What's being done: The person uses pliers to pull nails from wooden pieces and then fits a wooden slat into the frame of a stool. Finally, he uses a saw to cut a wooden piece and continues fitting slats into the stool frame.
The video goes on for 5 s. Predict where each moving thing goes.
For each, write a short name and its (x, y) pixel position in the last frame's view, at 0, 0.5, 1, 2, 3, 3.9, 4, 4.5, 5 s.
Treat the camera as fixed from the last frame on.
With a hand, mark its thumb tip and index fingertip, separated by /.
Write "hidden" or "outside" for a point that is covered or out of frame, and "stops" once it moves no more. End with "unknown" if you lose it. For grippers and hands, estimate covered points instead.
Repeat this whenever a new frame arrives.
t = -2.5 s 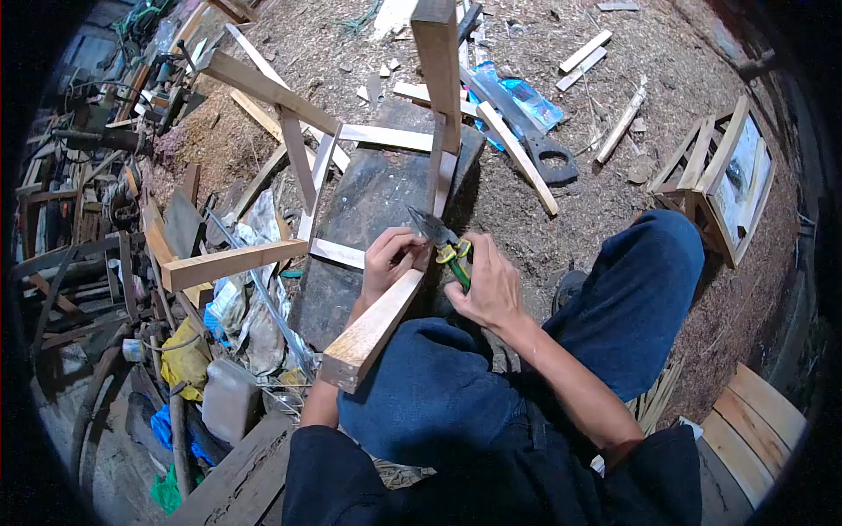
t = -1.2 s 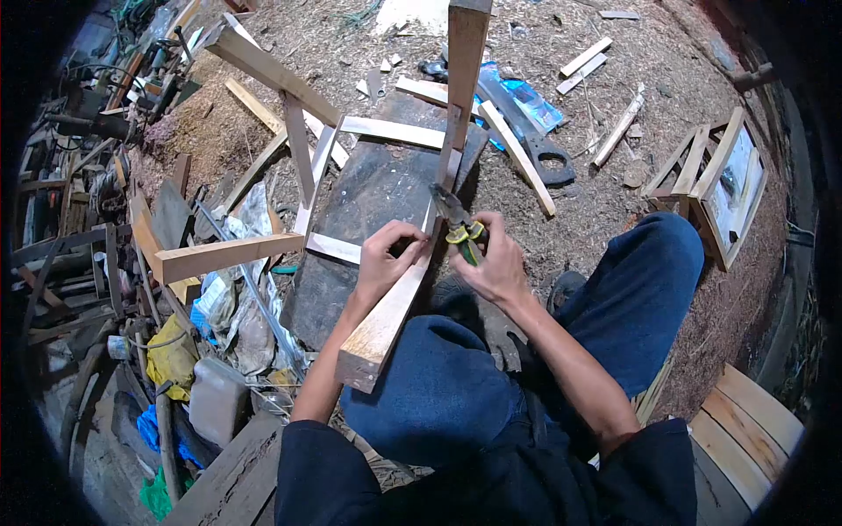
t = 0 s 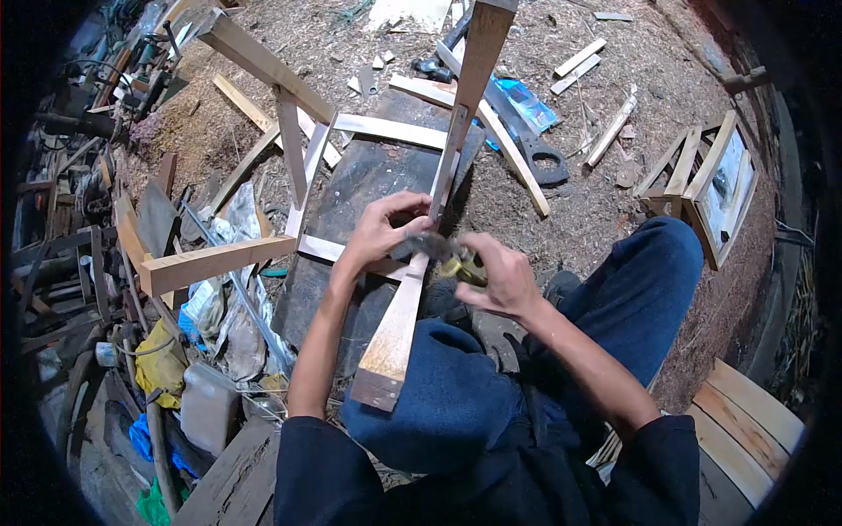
green and yellow pliers: (450, 260) (447, 275) (450, 264) (446, 268) (454, 250) (469, 233) (465, 238) (456, 245) (473, 256)
left hand: (426, 223)/(427, 199) (429, 220)/(441, 176) (436, 211)/(445, 178) (437, 186)/(449, 161) (440, 185)/(444, 168) (438, 184)/(442, 171) (441, 186)/(443, 175) stops
right hand: (463, 275)/(471, 232) (463, 294)/(458, 257) (465, 285)/(462, 244) (463, 280)/(462, 243) (476, 266)/(485, 243) (482, 253)/(489, 225) (488, 243)/(486, 230) (469, 267)/(476, 239) (488, 281)/(493, 247)

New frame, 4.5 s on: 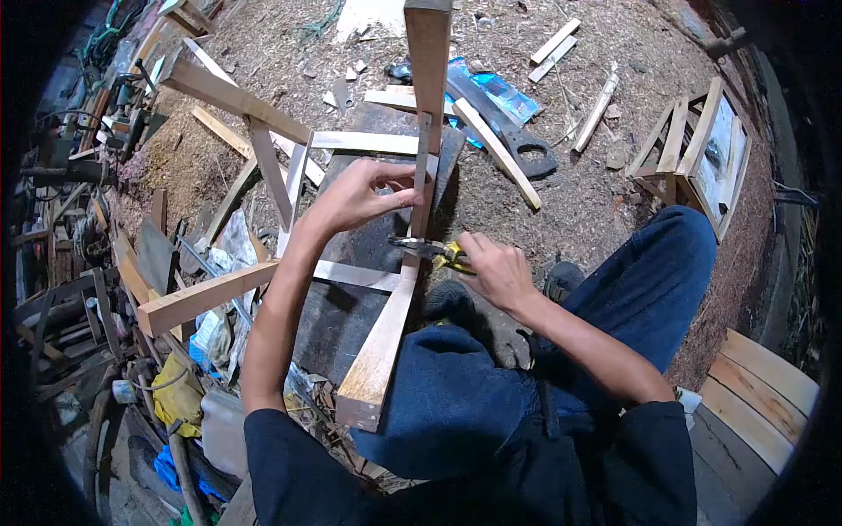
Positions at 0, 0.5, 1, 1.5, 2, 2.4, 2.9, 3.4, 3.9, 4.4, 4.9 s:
green and yellow pliers: (446, 254) (465, 262) (474, 248) (475, 249) (466, 275) (463, 264) (462, 255) (492, 258) (488, 242) (482, 244) (474, 232)
thin wooden slat: (421, 181) (419, 180) (418, 181) (419, 183) (419, 183) (417, 181) (417, 178) (417, 180) (426, 156) stops
small metal nail: hidden hidden hidden hidden hidden (410, 251) (409, 249) (426, 253) (422, 238) (422, 243) (418, 232)
left hand: (422, 197)/(421, 188) (420, 196)/(419, 191) (417, 196)/(417, 188) (418, 196)/(419, 189) (417, 196)/(421, 189) (420, 197)/(420, 188) (420, 196)/(421, 190) (416, 198)/(419, 184) (405, 195)/(402, 158) (402, 242)/(409, 233) (408, 226)/(415, 221)
right hand: (462, 274)/(465, 245) (482, 286)/(484, 251) (498, 263)/(497, 255) (504, 259)/(500, 248) (477, 286)/(475, 295) (476, 273)/(470, 281) (470, 250)/(483, 278) (501, 278)/(510, 270) (506, 266)/(507, 247) (503, 265)/(502, 247) (503, 249)/(498, 230)

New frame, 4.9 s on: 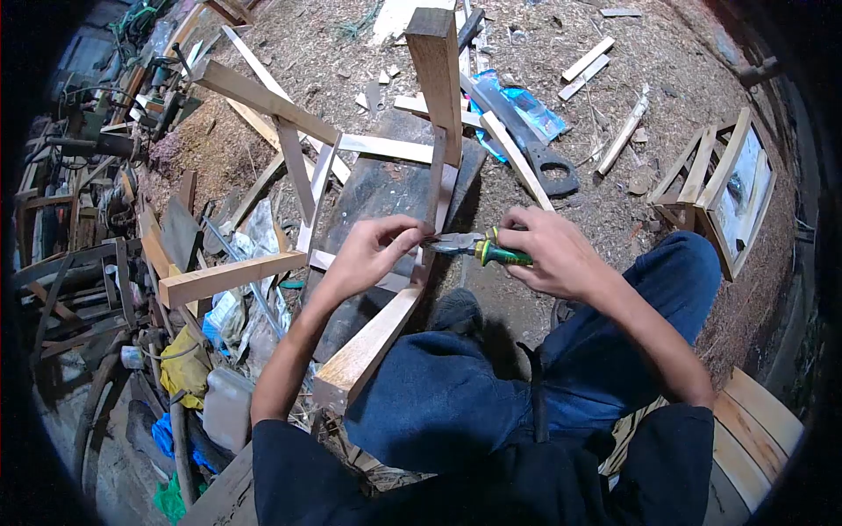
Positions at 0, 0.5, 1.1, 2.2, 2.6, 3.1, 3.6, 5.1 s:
green and yellow pliers: (483, 247) (475, 229) (469, 204) (440, 203) (470, 222) (478, 245) (478, 250) (569, 226)
small metal nail: (429, 242) (416, 236) hidden hidden (391, 204) (397, 201) (397, 204) (413, 200)
left hand: (420, 236)/(427, 231) (412, 213)/(432, 240) (416, 218)/(413, 195) (432, 218)/(442, 221) (373, 201)/(381, 205) (384, 196)/(388, 206) (386, 202)/(382, 214) (415, 193)/(403, 201)
right hand: (509, 267)/(506, 248) (509, 240)/(507, 233) (478, 238)/(479, 217) (458, 241)/(466, 215) (473, 262)/(473, 242) (482, 282)/(487, 258) (486, 278)/(487, 287) (586, 263)/(591, 272)

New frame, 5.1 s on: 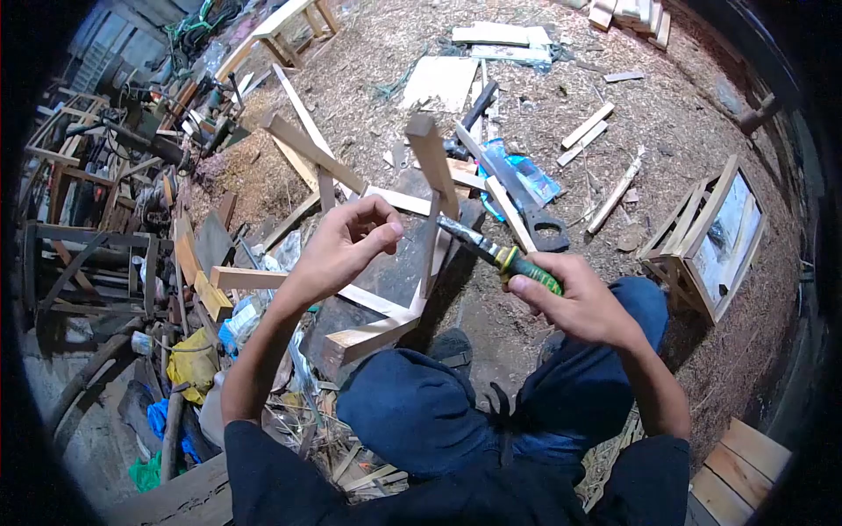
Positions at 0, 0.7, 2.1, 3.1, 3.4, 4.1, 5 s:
green and yellow pliers: (504, 258) (723, 260) (744, 272) (691, 196) (476, 184) (430, 262) (435, 259)
left hand: (400, 229)/(395, 235) (683, 237)/(665, 229) (726, 260)/(726, 254) (655, 232)/(625, 227) (434, 252)/(419, 248) (399, 281)/(399, 272) (414, 297)/(412, 289)
right hand: (510, 281)/(526, 294) (722, 274)/(721, 279) (732, 278)/(738, 274) (664, 245)/(674, 229) (458, 251)/(461, 229) (432, 295)/(416, 282) (437, 283)/(431, 274)

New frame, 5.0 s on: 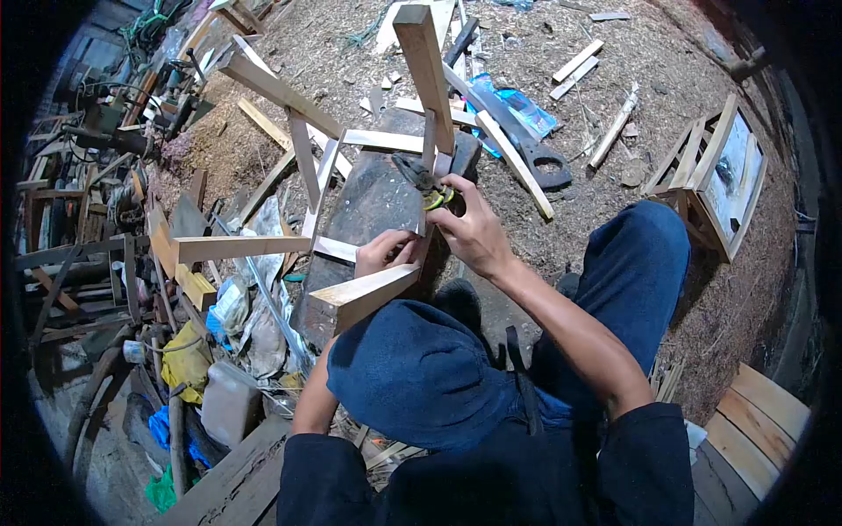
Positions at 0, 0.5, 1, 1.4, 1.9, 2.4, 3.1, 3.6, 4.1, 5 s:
green and yellow pliers: (435, 195) (435, 196) (442, 199) (465, 195) (451, 193) (450, 195) (453, 207) (448, 208) (446, 206) (447, 251)
right hand: (441, 224)/(433, 213) (443, 221)/(434, 213) (440, 227)/(440, 214) (433, 223)/(466, 203) (420, 223)/(451, 205) (422, 226)/(450, 205) (424, 234)/(460, 199) (421, 235)/(452, 202) (420, 236)/(454, 200) (450, 267)/(451, 242)

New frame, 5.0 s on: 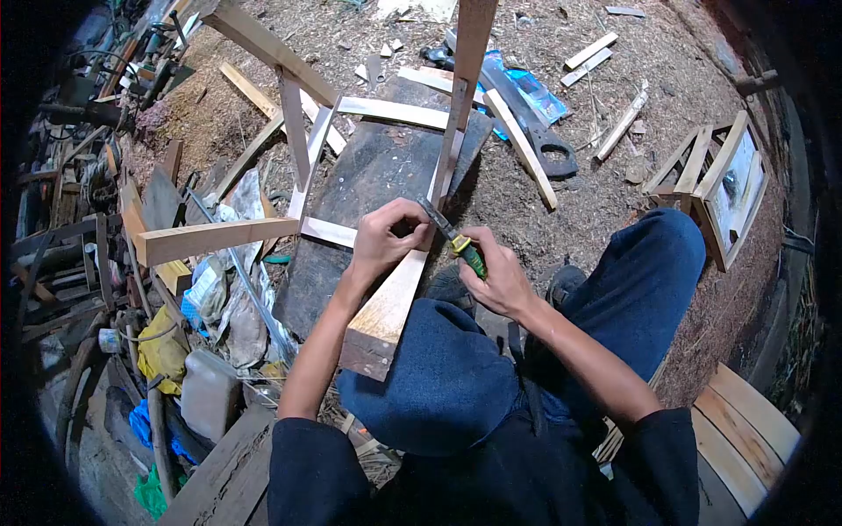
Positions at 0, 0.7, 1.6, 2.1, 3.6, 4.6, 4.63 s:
left hand: (423, 225)/(420, 218) (423, 222)/(409, 215) (422, 225)/(409, 216) (420, 225)/(400, 219) stops

